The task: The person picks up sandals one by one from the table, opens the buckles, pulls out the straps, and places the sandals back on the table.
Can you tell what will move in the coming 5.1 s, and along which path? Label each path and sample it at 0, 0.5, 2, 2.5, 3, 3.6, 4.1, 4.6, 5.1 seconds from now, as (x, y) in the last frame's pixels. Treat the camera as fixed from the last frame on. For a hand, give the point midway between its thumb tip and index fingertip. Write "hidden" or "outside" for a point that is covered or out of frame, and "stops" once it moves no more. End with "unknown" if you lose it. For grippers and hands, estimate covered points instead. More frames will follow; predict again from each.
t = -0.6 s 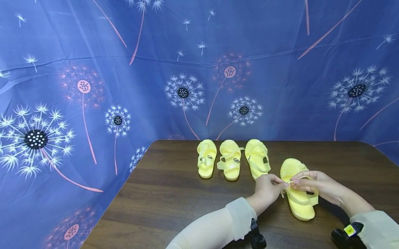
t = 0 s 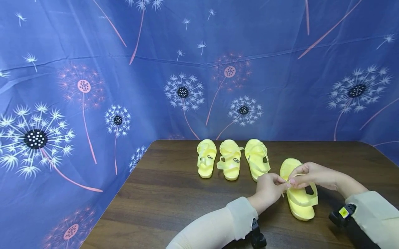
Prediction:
left hand: (294, 187) (294, 186) (293, 187) (291, 188) (290, 186) (291, 186) (296, 195) (300, 202) (301, 203)
right hand: (297, 184) (297, 185) (308, 182) unknown

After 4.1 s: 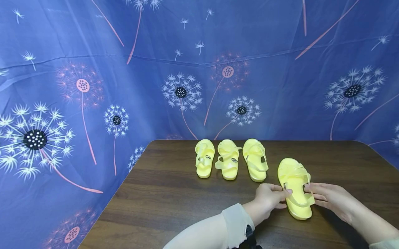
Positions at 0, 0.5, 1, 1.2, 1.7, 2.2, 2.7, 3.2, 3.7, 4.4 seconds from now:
yellow sandal: (295, 189) (295, 189) (295, 188) (294, 186) (290, 181) (289, 176) (286, 171) (285, 167) (283, 164) (281, 161)
left hand: (294, 194) (299, 201) (300, 202) (298, 199) (297, 193) (296, 189) (292, 183) (291, 179) (289, 175) (287, 171)
right hand: (311, 188) (312, 200) (311, 200) (308, 198) (307, 192) (306, 187) (303, 180) (302, 176) (301, 172) (298, 169)

